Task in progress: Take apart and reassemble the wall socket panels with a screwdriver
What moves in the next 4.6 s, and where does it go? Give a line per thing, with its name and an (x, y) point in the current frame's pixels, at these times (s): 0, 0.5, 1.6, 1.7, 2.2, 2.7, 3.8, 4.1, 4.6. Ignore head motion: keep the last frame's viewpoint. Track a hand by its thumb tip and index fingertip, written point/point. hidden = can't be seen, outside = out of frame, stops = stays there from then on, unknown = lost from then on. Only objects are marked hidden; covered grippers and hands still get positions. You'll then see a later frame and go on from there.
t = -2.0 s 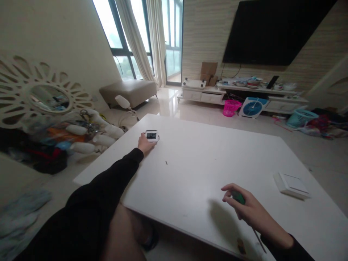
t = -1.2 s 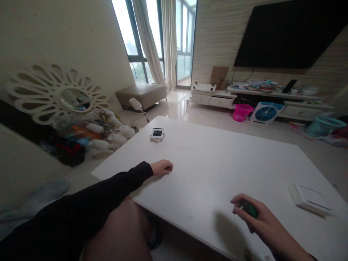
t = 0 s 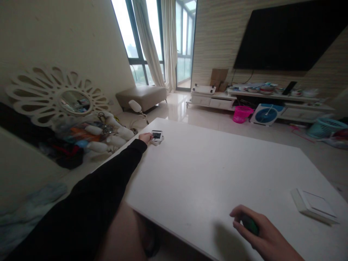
green-handled screwdriver: (251, 225) (256, 224) (338, 211) (338, 211) (329, 210) (324, 205) (235, 223) (232, 226) (236, 222)
square wall switch panel: (315, 206) (315, 206) (310, 202) (311, 203) (308, 202) (307, 201) (215, 211) (212, 215) (212, 211)
white square cover frame: (318, 204) (318, 204) (314, 200) (315, 201) (312, 200) (310, 199) (218, 212) (218, 217) (223, 213)
right hand: (232, 220)/(231, 221) (237, 217)/(235, 217) (311, 201)/(327, 204) (309, 201)/(325, 204) (304, 201)/(320, 204) (302, 198)/(320, 198) (226, 235)/(217, 200) (220, 238)/(212, 204) (225, 230)/(217, 199)

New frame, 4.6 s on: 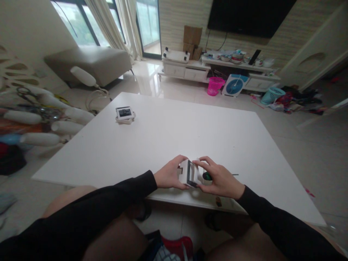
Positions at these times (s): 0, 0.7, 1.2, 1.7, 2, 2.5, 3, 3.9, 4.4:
green-handled screwdriver: (208, 176) (218, 171) (211, 177) (212, 175) (212, 175) (214, 175) (218, 168) (224, 162) (223, 156)
white square cover frame: (197, 173) (204, 168) (197, 174) (141, 131) (109, 137) (108, 142) (105, 143) stops
left hand: (190, 189)/(190, 164) (177, 179)/(180, 163) (196, 195)/(201, 160) (142, 142)/(137, 124) (117, 144)/(100, 133) (115, 150)/(100, 135) (142, 154)/(138, 133) (178, 182)/(189, 165) (175, 187)/(193, 163)
right hand: (200, 184)/(192, 163) (203, 181)/(207, 159) (198, 186)/(197, 163) (202, 177)/(201, 161) (203, 175)/(200, 162) (205, 174)/(201, 165) (212, 171)/(207, 161) (218, 161)/(220, 148) (224, 154)/(232, 148)

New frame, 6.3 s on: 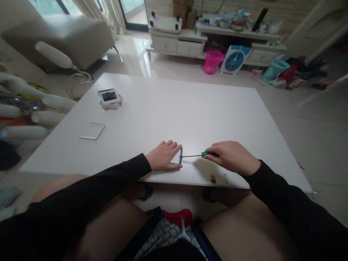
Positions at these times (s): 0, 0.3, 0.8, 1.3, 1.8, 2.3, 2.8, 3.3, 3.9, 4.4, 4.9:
white switch rocker cap: hidden hidden hidden hidden hidden hidden hidden (155, 130) (158, 131) (164, 136) (161, 137)
left hand: (183, 167)/(181, 149) (183, 167)/(181, 149) (183, 166)/(181, 149) (183, 166)/(181, 149) (183, 165)/(181, 149) (183, 165)/(181, 148) (174, 135)/(176, 137) (165, 131)/(168, 129) (165, 132)/(166, 130) (165, 135)/(165, 135) (170, 146)/(170, 145)
right hand: (204, 156)/(208, 157) (203, 157)/(210, 158) (202, 159)/(204, 162) (203, 157)/(206, 157) (202, 156)/(204, 158) (201, 157)/(214, 163) (202, 152)/(205, 157) (202, 155)/(206, 156) (202, 154)/(206, 156) (204, 154)/(208, 155) (205, 154)/(209, 154)

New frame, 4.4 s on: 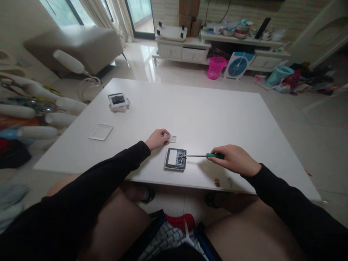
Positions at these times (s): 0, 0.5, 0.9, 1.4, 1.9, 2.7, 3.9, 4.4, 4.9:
square wall switch panel: (176, 159) (176, 159) (177, 159) (177, 157) (178, 157) (176, 157) (182, 154) stops
white switch rocker cap: (172, 157) (172, 157) (172, 160) (173, 160) (173, 159) (173, 157) (184, 154) stops
left hand: (170, 138)/(170, 137) (175, 148)/(175, 147) (172, 169)/(177, 161) (172, 167)/(177, 160) (172, 167)/(181, 155) (167, 165)/(177, 155) (180, 164)/(185, 147) (183, 164)/(186, 148) (185, 165)/(185, 149)
right hand: (209, 157)/(212, 158) (210, 157)/(213, 158) (208, 157)/(211, 158) (208, 156)/(211, 157) (208, 155)/(212, 157) (211, 154)/(215, 155) (214, 153)/(217, 153) (213, 154)/(218, 155) (213, 151)/(218, 151)

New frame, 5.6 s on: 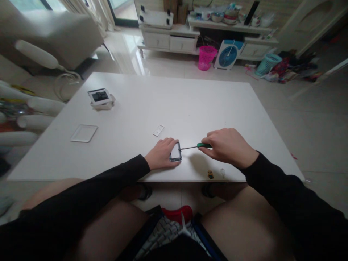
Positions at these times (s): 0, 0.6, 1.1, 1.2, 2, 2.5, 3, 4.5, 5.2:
green-handled screwdriver: (201, 146) (203, 147) (203, 147) (203, 147) (194, 149) (206, 140) (208, 141) (211, 140) (211, 140)
white switch rocker cap: (175, 151) (176, 153) (176, 155) (176, 154) (176, 155) (158, 130) (152, 124) (159, 125) (160, 126)
left hand: (180, 162)/(180, 143) (182, 165)/(182, 145) (182, 164)/(183, 146) (182, 163)/(183, 147) (183, 162)/(181, 151) (159, 120)/(163, 126) (157, 127)/(155, 126) (162, 125)/(161, 125) (160, 130)/(160, 126)
right hand: (200, 147)/(208, 147) (202, 147)/(206, 147) (200, 149)/(203, 151) (200, 149)/(204, 152) (194, 150)/(198, 154) (203, 142)/(207, 143) (205, 143)/(209, 143) (209, 141)/(214, 142) (209, 141)/(214, 143)

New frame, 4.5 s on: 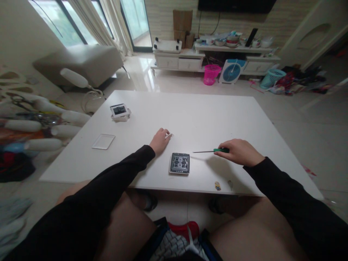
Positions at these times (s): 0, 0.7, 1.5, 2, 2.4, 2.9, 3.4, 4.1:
left hand: (171, 135)/(170, 135) (169, 140)/(170, 136) (168, 141)/(169, 136) (168, 142)/(169, 137) (169, 143)/(169, 139) (168, 143)/(168, 139) (171, 143)/(169, 138) (175, 172)/(183, 158)

